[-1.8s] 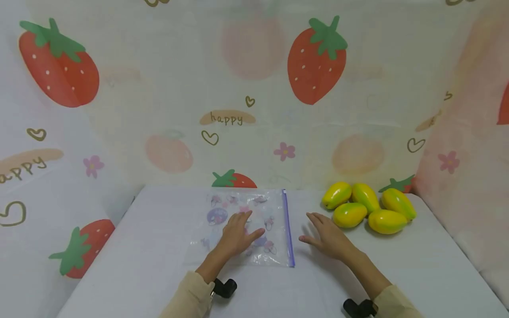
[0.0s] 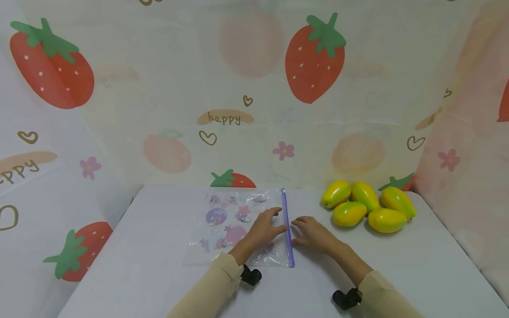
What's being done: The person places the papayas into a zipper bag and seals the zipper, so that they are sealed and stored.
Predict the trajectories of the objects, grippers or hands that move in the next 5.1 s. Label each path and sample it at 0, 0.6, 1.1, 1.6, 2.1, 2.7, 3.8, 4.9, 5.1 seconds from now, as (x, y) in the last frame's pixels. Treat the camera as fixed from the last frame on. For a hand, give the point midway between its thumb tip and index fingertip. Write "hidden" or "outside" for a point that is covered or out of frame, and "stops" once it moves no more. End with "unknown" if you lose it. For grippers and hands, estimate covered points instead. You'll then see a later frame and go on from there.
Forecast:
left hand: (280, 214) (282, 219) (283, 221) (280, 218) (279, 222) (278, 224) (271, 227) stops

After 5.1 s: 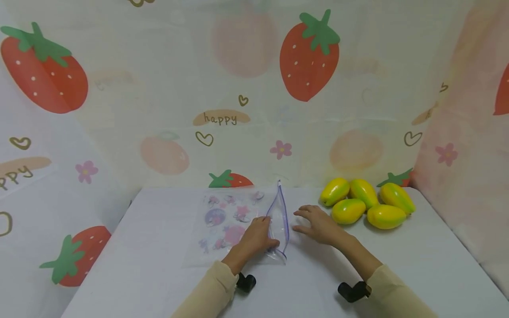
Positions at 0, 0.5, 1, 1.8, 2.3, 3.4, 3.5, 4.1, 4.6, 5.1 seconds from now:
yellow-green papaya: (348, 211) (348, 211) (348, 211) (348, 211) (346, 211) (339, 208) (338, 208) (331, 205) (320, 204) (312, 203)
right hand: (288, 217) (306, 205) (328, 204) (333, 207) (332, 207) (327, 206) (327, 205) (321, 203) (311, 199) (304, 196)

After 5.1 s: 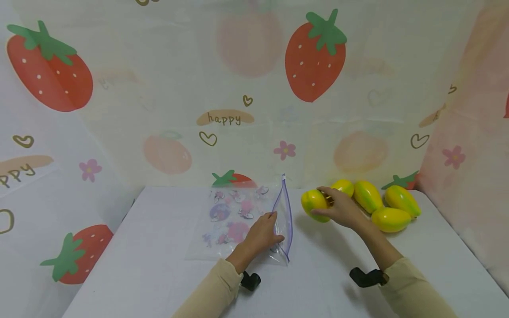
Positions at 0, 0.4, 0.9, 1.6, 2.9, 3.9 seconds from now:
yellow-green papaya: (316, 205) (309, 204) (299, 203) (292, 207) (292, 210) (290, 212)
left hand: (275, 220) (275, 220) (276, 220) (277, 218) (272, 210) (273, 212)
right hand: (307, 197) (302, 195) (295, 192) (291, 195) (291, 198) (289, 201)

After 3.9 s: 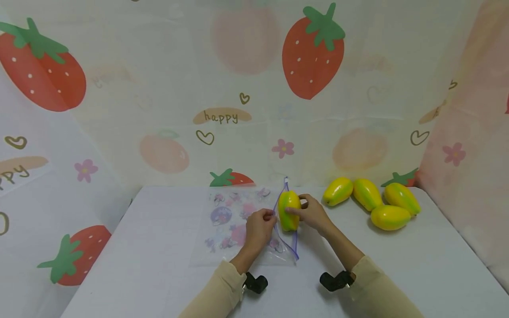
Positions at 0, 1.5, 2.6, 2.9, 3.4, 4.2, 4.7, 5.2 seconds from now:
yellow-green papaya: (289, 211) (287, 212) (276, 207) (275, 210) (277, 204) (268, 206) stops
left hand: (271, 211) (274, 220) (275, 223) (275, 225) (273, 226) (272, 223) stops
right hand: (288, 200) (285, 206) (277, 204) (277, 205) (279, 200) (276, 203) (285, 201) (296, 198)

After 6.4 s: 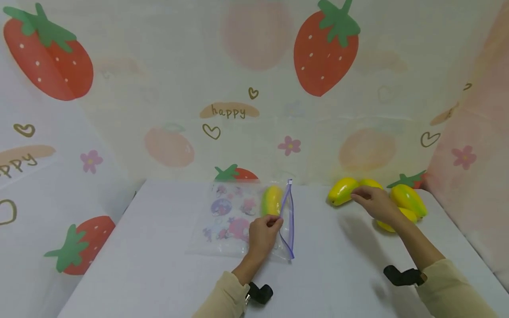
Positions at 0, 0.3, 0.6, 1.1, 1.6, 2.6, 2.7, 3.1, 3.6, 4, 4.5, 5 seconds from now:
yellow-green papaya: (396, 220) (396, 220) (396, 220) (396, 220) (395, 220) (394, 219) (394, 219) (393, 219) (390, 219) (382, 218) (367, 217) (349, 210)
right hand: (341, 193) (350, 194) (359, 201) (370, 210) (377, 215) (375, 217) (375, 217) (376, 217) (374, 215) (367, 210) (356, 207) (343, 199)

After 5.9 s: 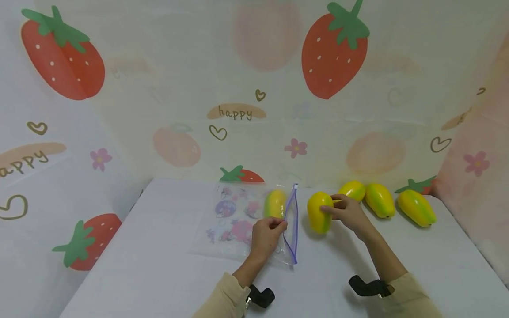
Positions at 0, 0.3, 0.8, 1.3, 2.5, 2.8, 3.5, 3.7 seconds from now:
yellow-green papaya: (320, 213) (310, 216) (299, 216) (294, 216) (278, 205) stops
right hand: (317, 199) (308, 201) (296, 202) (291, 200) (284, 203) (284, 204) (293, 201) (295, 200)

